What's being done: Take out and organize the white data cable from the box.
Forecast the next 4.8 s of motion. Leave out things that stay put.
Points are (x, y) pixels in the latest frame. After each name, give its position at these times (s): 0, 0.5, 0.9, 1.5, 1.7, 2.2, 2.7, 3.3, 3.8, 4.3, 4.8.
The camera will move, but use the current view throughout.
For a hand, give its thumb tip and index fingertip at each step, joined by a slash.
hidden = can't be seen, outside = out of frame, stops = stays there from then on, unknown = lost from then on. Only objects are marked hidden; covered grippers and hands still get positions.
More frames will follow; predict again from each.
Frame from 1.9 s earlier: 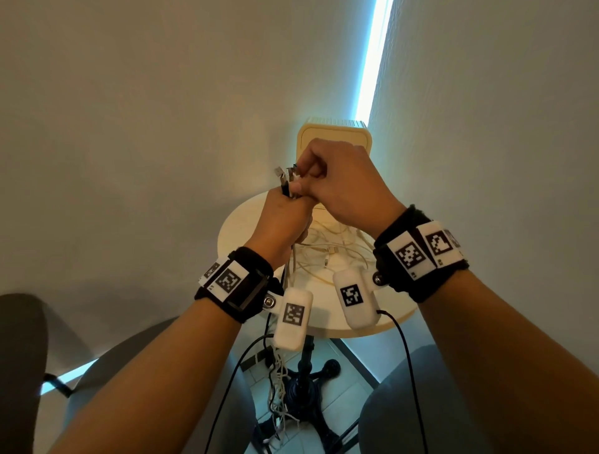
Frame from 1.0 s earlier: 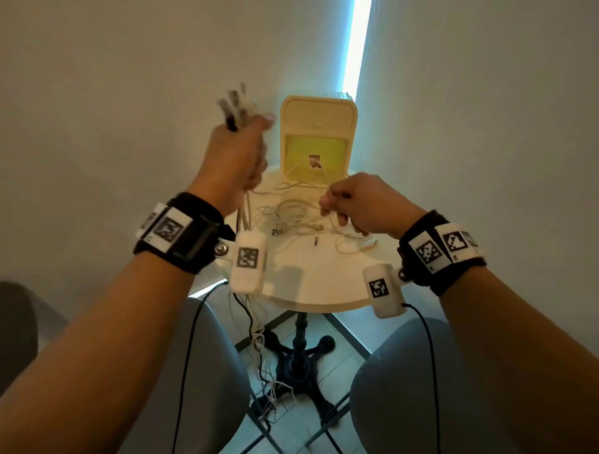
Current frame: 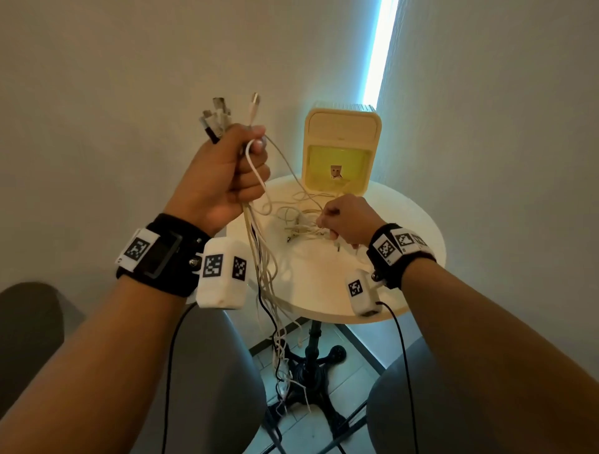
bundle of white and black cables: (253, 225) (251, 239) (266, 219) (226, 193) (222, 189) (184, 220) (135, 251) (117, 250) (124, 242) (139, 249) (142, 246)
thin white data cable: (295, 178) (303, 193) (310, 182) (263, 161) (256, 156) (227, 198) (208, 281) (144, 281) (152, 272) (164, 278) hidden
left hand: (261, 132)/(253, 151) (291, 169)/(286, 178) (301, 141)/(303, 150) (229, 92)/(240, 102) (213, 80)/(225, 91) (187, 123)/(200, 134) (119, 157)/(124, 191) (104, 166)/(80, 192) (98, 153)/(84, 186) (115, 158)/(106, 194) (134, 165)/(94, 194)
right hand: (322, 220)/(325, 228) (289, 140)/(296, 159) (305, 173)/(306, 177) (312, 204)/(303, 188) (290, 244)/(276, 222) (215, 221)/(214, 227) (216, 316)/(219, 324) (206, 279)/(239, 285) (214, 295)/(210, 289) (206, 254)/(205, 255) (149, 258)/(157, 279)

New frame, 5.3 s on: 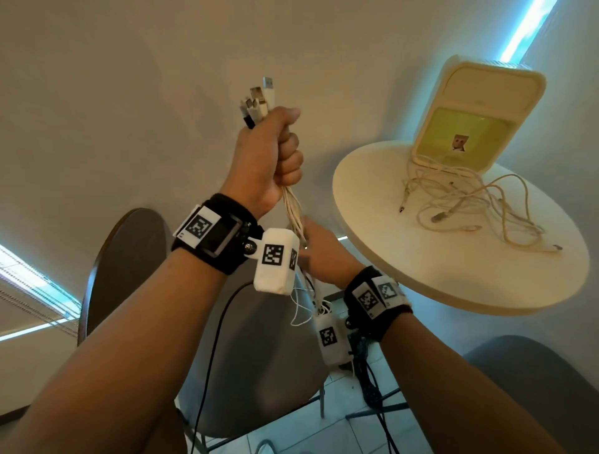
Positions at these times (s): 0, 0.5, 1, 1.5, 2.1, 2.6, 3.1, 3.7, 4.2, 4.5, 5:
bundle of white and black cables: (293, 208) (322, 196) (333, 222) (372, 236) (415, 245) (446, 237) (444, 228) (432, 227) (434, 230) (448, 228) (472, 212)
cream-yellow data cable: (502, 204) (502, 204) (502, 204) (502, 204) (502, 204) (502, 204) (502, 204) (502, 204) (493, 192) (514, 185) (519, 207)
left hand: (298, 118)/(266, 140) (322, 115)/(285, 138) (345, 133)/(317, 152) (400, 152)/(400, 158) (444, 173)/(453, 175) (471, 170)/(486, 170) (494, 129)/(452, 153) (469, 132)/(444, 159) (464, 135)/(440, 162) (489, 139)/(464, 150) (544, 102)/(537, 114)
right hand: (279, 250)/(289, 242) (308, 199)/(321, 221) (337, 213)/(333, 187) (375, 116)/(356, 130) (407, 145)/(412, 130) (455, 110)/(488, 125) (529, 81)/(517, 96) (481, 202)/(465, 202) (470, 197)/(467, 200) (511, 136)/(512, 142) (524, 126)/(537, 119)

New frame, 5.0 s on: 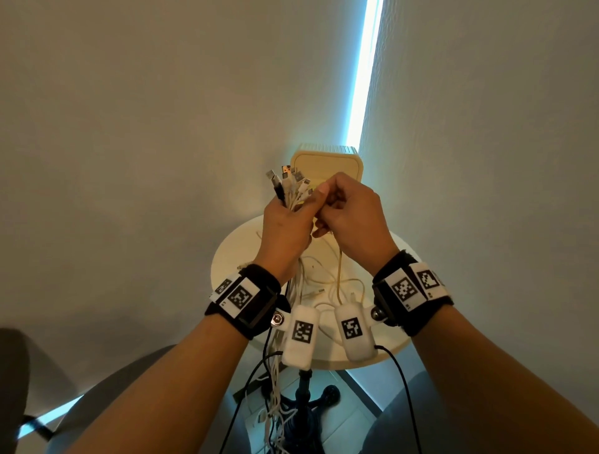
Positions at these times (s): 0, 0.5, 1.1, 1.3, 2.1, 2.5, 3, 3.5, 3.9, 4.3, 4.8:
bundle of white and black cables: (297, 281) (300, 275) (290, 258) (279, 244) (271, 279) (274, 255) (222, 261) (204, 283) (134, 305) (122, 326) (132, 297)
cream-yellow data cable: (339, 267) (339, 277) (332, 232) (336, 229) (331, 220) (323, 196) (284, 216) (271, 221) (155, 285) (153, 262) hidden
thick white data cable: hidden hidden hidden hidden hidden hidden (358, 257) (351, 271) stops
left hand: (320, 189)/(322, 197) (323, 174)/(320, 189) (288, 137)/(294, 178) (264, 129)/(253, 171) (324, 178)/(313, 202) (294, 157)/(296, 169) (215, 163)/(209, 178) (199, 192)/(195, 206) (121, 206)/(116, 228) (116, 222)/(118, 253) (87, 206)/(84, 251)
right hand: (320, 205)/(319, 201) (325, 213)/(327, 211) (331, 231)/(330, 235) (342, 233)/(338, 233) (328, 189)/(326, 200) (331, 219)/(335, 230) (336, 206)/(332, 211) (327, 184)/(315, 193) (243, 300)/(231, 302) (196, 302)/(192, 308) (133, 314)/(142, 325)

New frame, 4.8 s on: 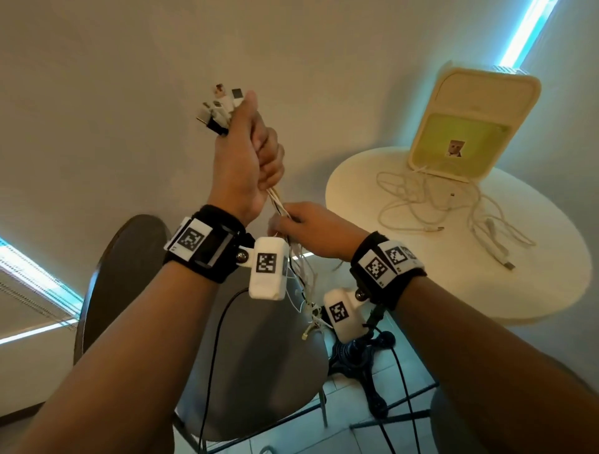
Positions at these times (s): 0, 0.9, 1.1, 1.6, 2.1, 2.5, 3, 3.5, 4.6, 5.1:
bundle of white and black cables: (279, 204) (293, 215) (313, 215) (317, 228) (316, 234) (326, 258) (381, 276) (408, 264) (426, 287) (446, 277)
thick white data cable: (489, 229) (489, 229) (489, 229) (489, 229) (489, 229) (489, 229) (489, 229) hidden (502, 227) (543, 188)
left hand: (257, 102)/(254, 148) (271, 104)/(244, 142) (299, 99)/(270, 137) (314, 120)/(294, 157) (308, 142)/(278, 168) (333, 178)/(309, 200) (392, 184)/(412, 203) (432, 189)/(437, 197) (455, 209)/(428, 220) (490, 184)/(492, 214)
right hand: (272, 221)/(276, 233) (287, 271)/(306, 281) (298, 274)/(323, 292) (302, 273)/(324, 290) (320, 278)/(338, 294) (322, 303)/(331, 291) (354, 178)/(363, 147) (400, 149)/(389, 171) (526, 196)/(523, 213) (566, 147)/(548, 170)

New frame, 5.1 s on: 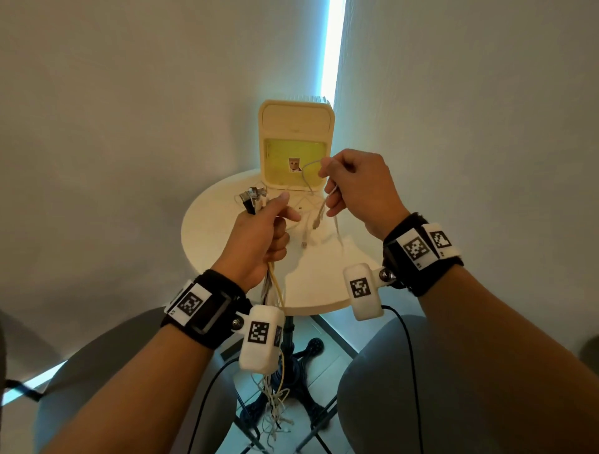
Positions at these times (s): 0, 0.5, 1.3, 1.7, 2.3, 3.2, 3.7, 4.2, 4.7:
bundle of white and black cables: (271, 283) (289, 270) (284, 228) (249, 221) (225, 240) (199, 247) (177, 269) (186, 274) (201, 304)
thick white data cable: (326, 192) (324, 175) (305, 191) (277, 218) (284, 162) (258, 173) (241, 160) (248, 169) (263, 177)
left hand: (287, 196)/(293, 220) (297, 173)/(310, 194) (261, 129)/(267, 164) (214, 99)/(217, 147) (236, 142)/(212, 168) (197, 153)/(191, 168) (178, 190)/(170, 203) (204, 204)/(195, 209) (264, 172)/(254, 179)
right hand: (327, 159)/(325, 177) (339, 131)/(323, 146) (297, 177)/(303, 158) (287, 227)/(285, 222) (305, 119)/(291, 109) (291, 175)/(290, 183) (282, 117)/(267, 120) (269, 131)/(263, 149) (240, 111)/(236, 137)

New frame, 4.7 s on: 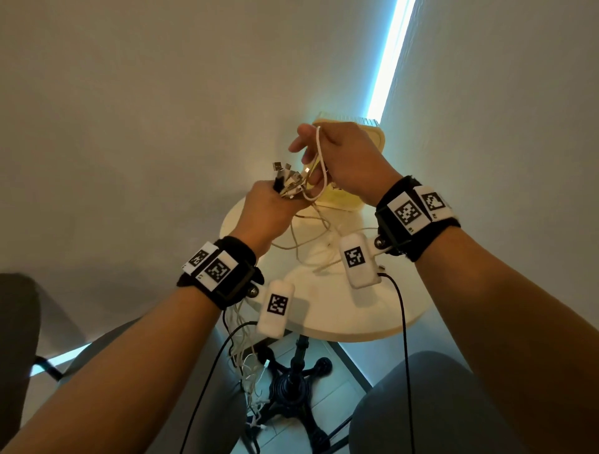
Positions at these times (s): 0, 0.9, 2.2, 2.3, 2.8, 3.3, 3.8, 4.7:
bundle of white and black cables: (239, 314) (170, 249) (145, 242) (153, 244) (174, 252) (229, 273) (271, 297) (292, 308)
thick white data cable: (316, 195) (252, 214) (171, 417) (176, 415) hidden hidden hidden hidden
long white data cable: hidden hidden (314, 242) (314, 242) (314, 242) (314, 242) (314, 242) (346, 240)
left hand: (317, 189)/(305, 195) (147, 133)/(162, 178) (107, 146)/(99, 194) (118, 156)/(101, 201) (159, 157)/(128, 193) (240, 175)/(215, 206) (288, 227)/(288, 234) (331, 217)/(305, 235)
right hand: (307, 128)/(297, 152) (260, 111)/(265, 158) (142, 253)/(147, 268) (136, 247)/(163, 266) (160, 272)/(186, 275) (246, 234)/(234, 218) (238, 184)/(258, 215) (384, 250)/(386, 253)

